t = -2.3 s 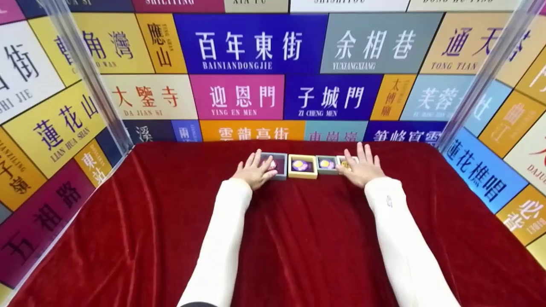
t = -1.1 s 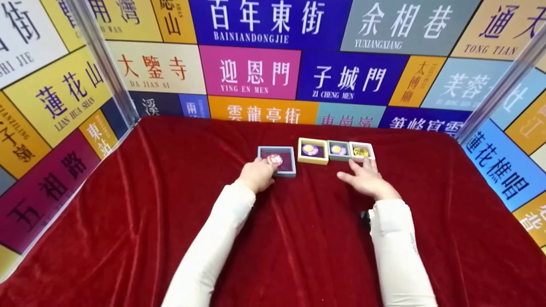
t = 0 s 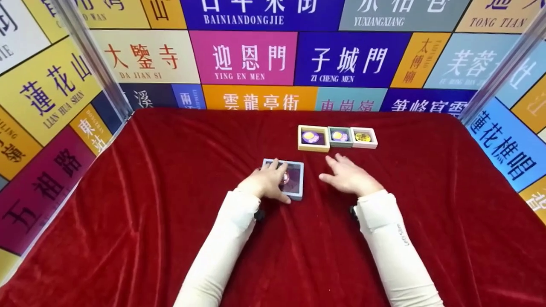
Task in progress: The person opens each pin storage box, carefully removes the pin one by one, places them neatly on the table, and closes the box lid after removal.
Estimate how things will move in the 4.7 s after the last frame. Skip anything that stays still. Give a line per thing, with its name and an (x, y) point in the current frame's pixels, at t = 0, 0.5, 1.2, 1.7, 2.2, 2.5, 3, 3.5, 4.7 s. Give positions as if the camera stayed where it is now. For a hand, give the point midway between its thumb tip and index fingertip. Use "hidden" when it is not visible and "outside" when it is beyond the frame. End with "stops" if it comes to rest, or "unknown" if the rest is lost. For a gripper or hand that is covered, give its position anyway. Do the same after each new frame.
blue-gray hinged display box with clear windows: (283, 178) (290, 165) (303, 163) (311, 166) stops
round red and white pin: (284, 177) (294, 164) hidden hidden hidden hidden hidden hidden hidden
left hand: (295, 177) (299, 165) (312, 173) (317, 172) (321, 159) stops
right hand: (329, 161) (318, 167) (316, 156) stops

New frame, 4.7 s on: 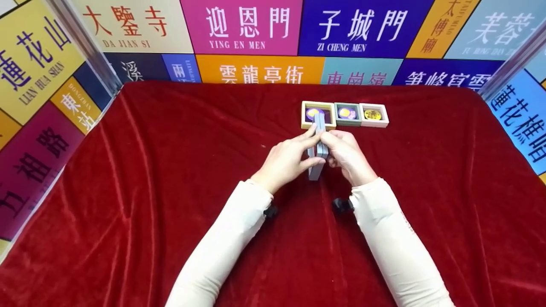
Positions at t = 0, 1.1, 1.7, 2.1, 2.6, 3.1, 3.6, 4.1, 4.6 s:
left hand: (329, 142) (329, 143) (325, 140) (323, 142) (322, 163) (320, 141) (322, 145) stops

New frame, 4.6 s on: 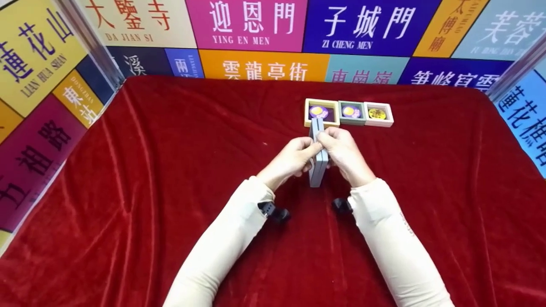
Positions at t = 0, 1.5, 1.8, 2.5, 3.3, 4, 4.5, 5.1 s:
blue-gray hinged display box with clear windows: (318, 153) (318, 154) (320, 154) (323, 154) (324, 155) (328, 157) (332, 159) (333, 163)
left hand: (324, 146) (316, 128) (316, 128) (321, 133) (319, 131) stops
right hand: (323, 137) (326, 135) (326, 135) (328, 125) (336, 125) (345, 128) (361, 137) (361, 151)

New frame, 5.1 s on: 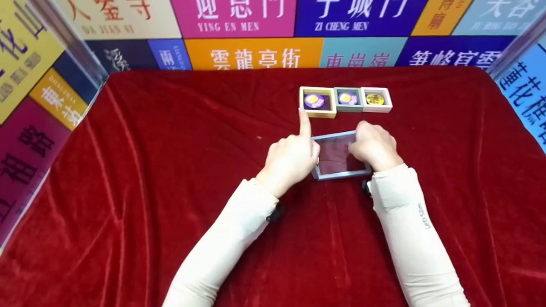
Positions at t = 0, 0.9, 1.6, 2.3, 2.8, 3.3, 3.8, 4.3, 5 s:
round red and white pin: hidden hidden hidden (330, 162) (333, 159) (337, 156) (342, 151) (386, 134) (437, 139)
left hand: (313, 121) (332, 121) stops
right hand: (361, 140) (359, 150) (328, 149) (339, 160) (337, 159) (342, 155) (349, 149) (390, 135) (437, 138)

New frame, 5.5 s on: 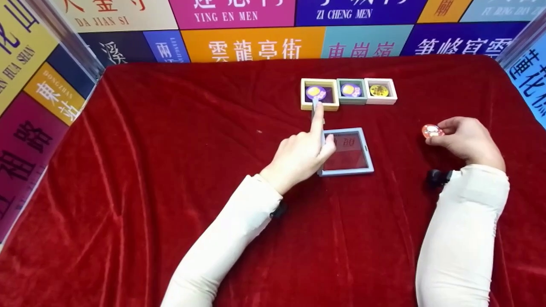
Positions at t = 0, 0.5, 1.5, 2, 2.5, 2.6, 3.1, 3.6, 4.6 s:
blue-gray hinged display box with clear windows: (337, 150) (337, 150) (337, 150) (338, 150) (336, 149) (335, 149) (332, 144) (331, 137) (327, 136)
round red and white pin: (433, 131) (423, 137) stops
left hand: (331, 117) (330, 116) (334, 121) (335, 129) (332, 128) (331, 129) (319, 132) (316, 123) (323, 168)
right hand: (434, 131) (424, 138) (358, 123) (349, 130) (345, 134) (346, 135) (353, 142) (358, 154) (355, 159)

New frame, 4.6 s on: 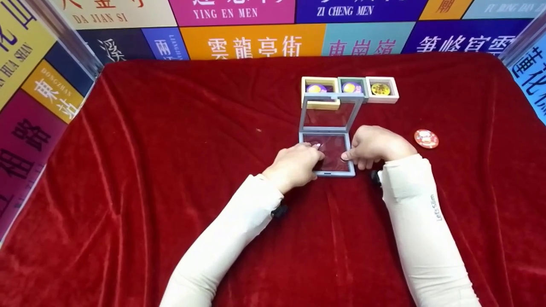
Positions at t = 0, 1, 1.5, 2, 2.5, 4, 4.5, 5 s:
blue-gray hinged display box with clear windows: (327, 135) (318, 132) (301, 128) (278, 123) (245, 116) (237, 116) stops
left hand: (323, 167) (323, 161) (299, 155) (278, 149) (251, 140) (314, 172) stops
right hand: (355, 158) (351, 158) (353, 159) (353, 159) (354, 159) (354, 159) (349, 144) (327, 60)

